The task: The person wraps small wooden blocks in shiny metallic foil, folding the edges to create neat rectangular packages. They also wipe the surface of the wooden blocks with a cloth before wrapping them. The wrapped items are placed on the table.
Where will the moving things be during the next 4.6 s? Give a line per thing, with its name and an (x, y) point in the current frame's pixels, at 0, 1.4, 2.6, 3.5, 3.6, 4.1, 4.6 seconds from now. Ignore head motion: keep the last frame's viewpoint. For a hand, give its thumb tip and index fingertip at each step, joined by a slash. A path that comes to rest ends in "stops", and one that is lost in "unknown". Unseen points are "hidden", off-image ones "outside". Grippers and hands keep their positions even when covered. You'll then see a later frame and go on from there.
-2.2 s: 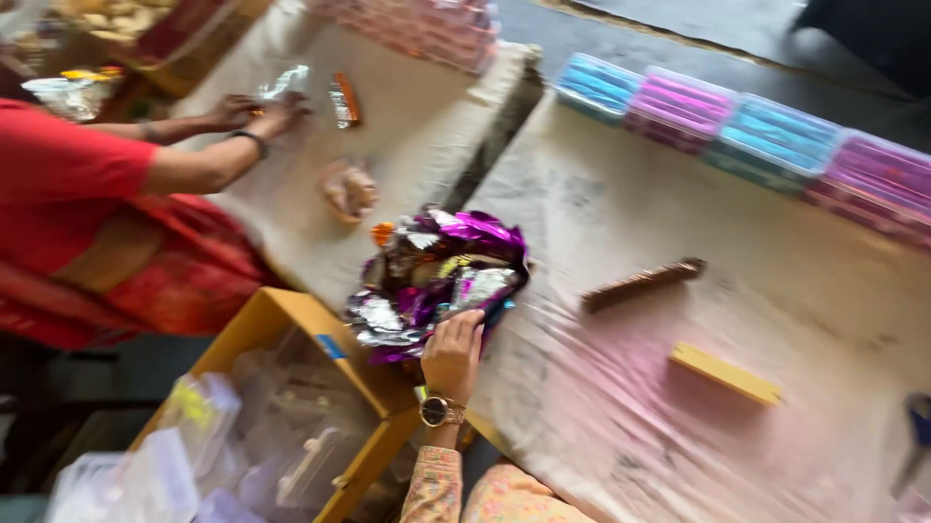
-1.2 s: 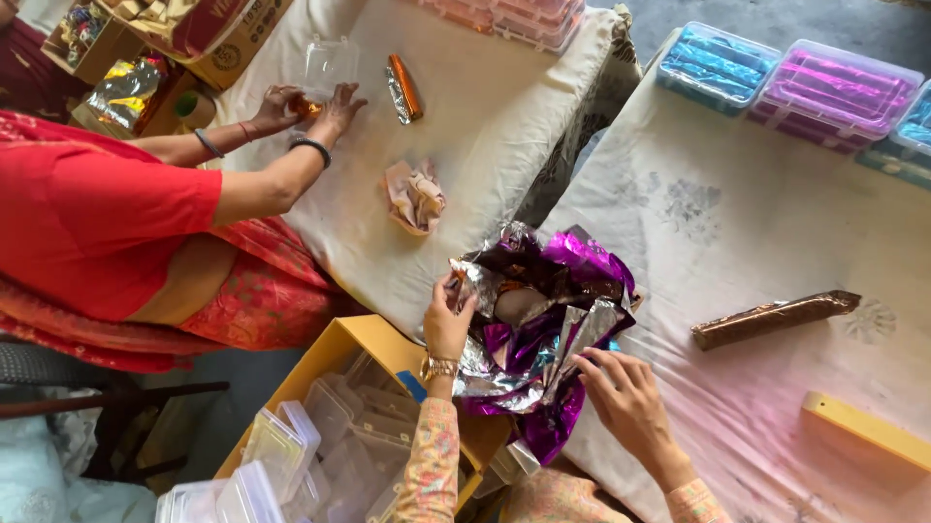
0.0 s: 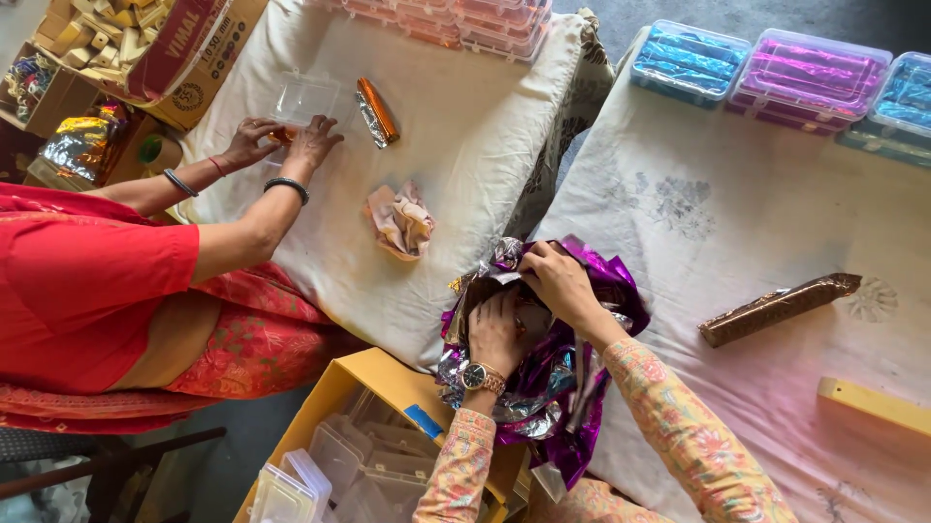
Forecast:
brown and silver foil sheet: (527, 279) (641, 278) (563, 434) (563, 434) (563, 434) (605, 451) (715, 462)
pile of purple and silver foil sheets: (545, 349) (528, 352) (542, 320) (543, 329) (542, 330) (532, 334) (536, 335)
orange foil scrap: hidden (504, 296) (526, 310) (549, 362) stops
left hand: (531, 334)/(512, 292) (467, 318)/(462, 299) (525, 335)/(506, 307) (551, 334)/(512, 313) (546, 332)/(509, 315) (522, 336)/(489, 313) (593, 375)/(575, 333)
right hand: (523, 278)/(525, 271) (746, 276)/(752, 281) (553, 342)/(547, 330) (559, 352)/(552, 343) (561, 353)/(550, 346) (600, 347)/(590, 329) (783, 374)/(772, 357)

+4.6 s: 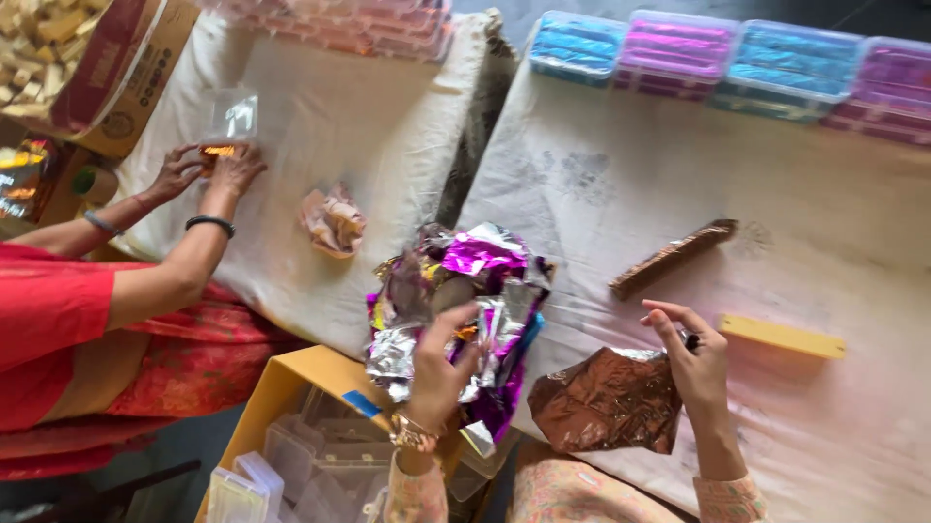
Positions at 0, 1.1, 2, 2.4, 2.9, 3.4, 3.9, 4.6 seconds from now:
brown and silver foil sheet: (608, 402) (717, 295) (733, 355) (731, 341) (738, 331) (727, 300) (737, 306) (749, 301)
wooden block: (781, 337) (781, 337) (781, 337) (781, 337) (781, 337) (763, 325) (795, 353) (730, 347)
left hand: (489, 341)/(474, 306) (680, 355)/(676, 339) (678, 349)/(672, 331) (686, 345)/(680, 310) (705, 398)/(704, 345) (673, 339)/(687, 319) (707, 378)/(728, 359) (720, 406)/(721, 376)
right hand: (653, 314)/(647, 302) (764, 374)/(752, 356) (787, 359)/(792, 346) (765, 373)/(779, 340) (758, 370)/(790, 313) (778, 335)/(794, 306) (816, 378)/(827, 354) (756, 373)/(762, 348)

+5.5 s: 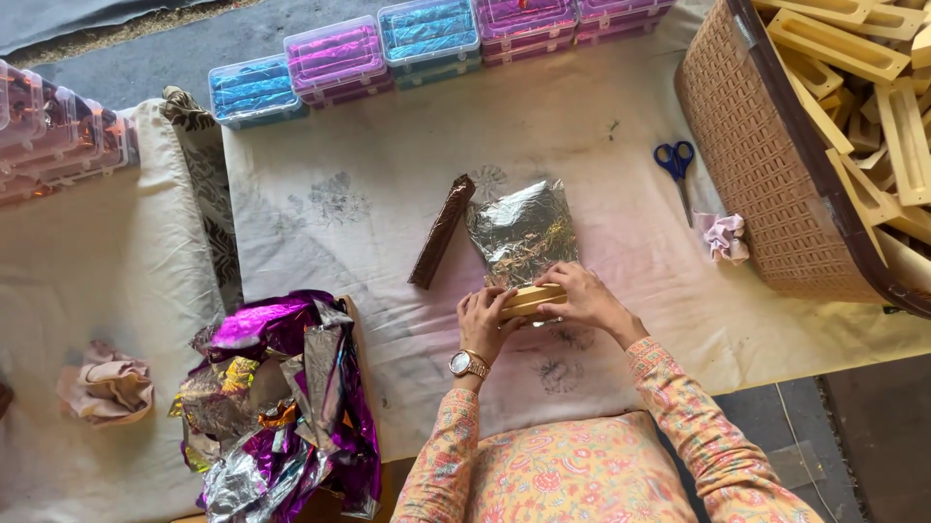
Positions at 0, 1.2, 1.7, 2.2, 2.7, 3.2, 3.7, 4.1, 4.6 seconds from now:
brown and silver foil sheet: (522, 237) (524, 245) (525, 244) (535, 314) (536, 318) (531, 289) (528, 297) (525, 287) (519, 278)
left hand: (522, 319)/(514, 290) (528, 518)/(517, 486) unknown
right hand: (542, 310)/(538, 284) (560, 310)/(553, 283) (556, 313)/(552, 286) (570, 306)/(564, 290) (571, 312)/(571, 288) (560, 313)/(563, 283) (560, 314)/(561, 283) (579, 295)/(569, 279) (568, 286)/(567, 272)

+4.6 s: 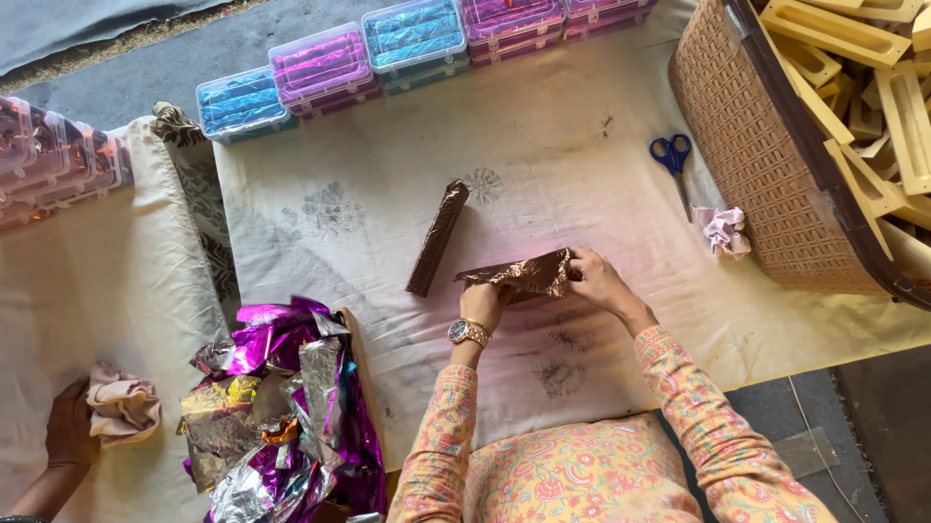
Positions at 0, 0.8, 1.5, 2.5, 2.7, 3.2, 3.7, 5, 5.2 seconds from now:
brown and silver foil sheet: (521, 273) (522, 268) (519, 267) (509, 244) (512, 234) (514, 243) (515, 245) stops
left hand: (515, 285)/(514, 284) (539, 301)/(541, 284) (532, 294)/(534, 277) (515, 286)/(524, 262) (520, 294)/(527, 258) (511, 297)/(501, 263) (507, 305)/(494, 266) (496, 286)/(478, 284) (483, 268)/(454, 251)
right hand: (572, 280)/(569, 265) (562, 272)/(556, 259) (566, 281)/(578, 254) (557, 285)/(538, 259) (554, 281)/(537, 259) (557, 283)/(546, 260) (560, 285)/(545, 260) (552, 270)/(557, 256) (553, 269)/(559, 255)

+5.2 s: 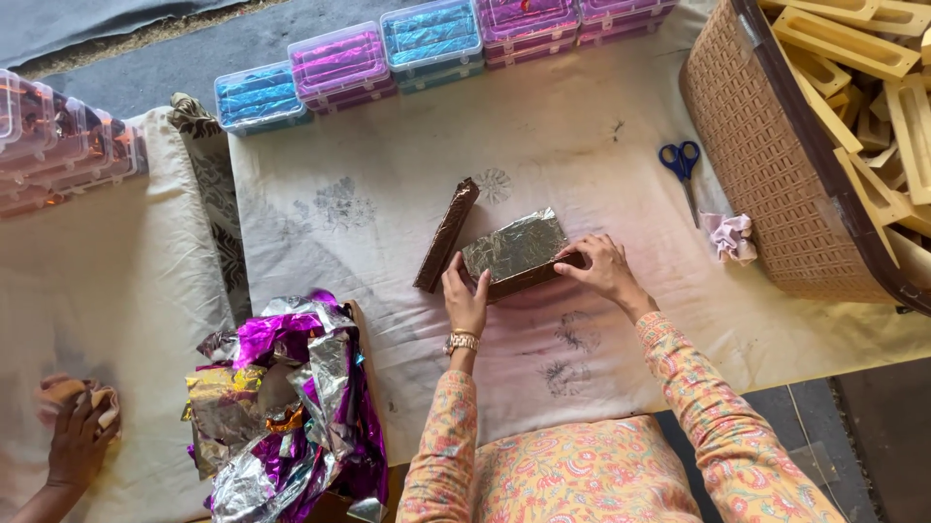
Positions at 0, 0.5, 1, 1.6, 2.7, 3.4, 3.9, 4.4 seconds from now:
brown and silver foil sheet: (515, 251) (526, 263) (526, 268) (538, 274) (531, 291) (533, 286) (533, 282) (475, 239)
left hand: (487, 268)/(459, 251) (497, 278)/(490, 265) (501, 283)/(494, 266) (500, 292)/(508, 278) (505, 290)/(512, 283) (508, 298)/(514, 286) (506, 303)/(508, 279) (465, 279)/(451, 255)
right hand: (557, 270)/(562, 257) (554, 270)/(569, 250) (555, 272)/(549, 233) (568, 274)/(558, 260) (561, 286)/(552, 274) (561, 281)/(548, 267) (553, 271)/(551, 247) (570, 267)/(575, 243)

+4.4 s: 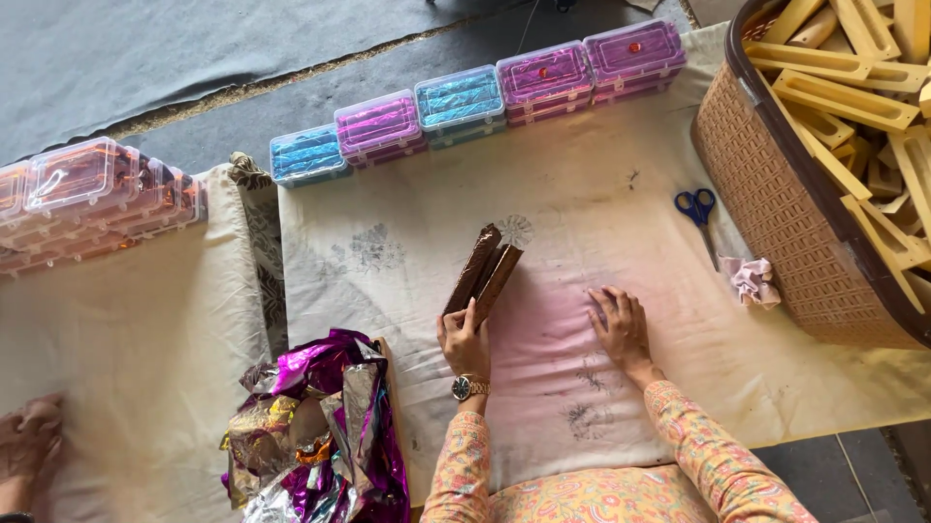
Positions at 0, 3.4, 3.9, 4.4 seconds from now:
wooden block: hidden outside (626, 262) (624, 289)
small pale pink cloth: (749, 280) hidden hidden (525, 314)
right hand: (588, 310)/(593, 288) outside (672, 300)/(675, 285) outside

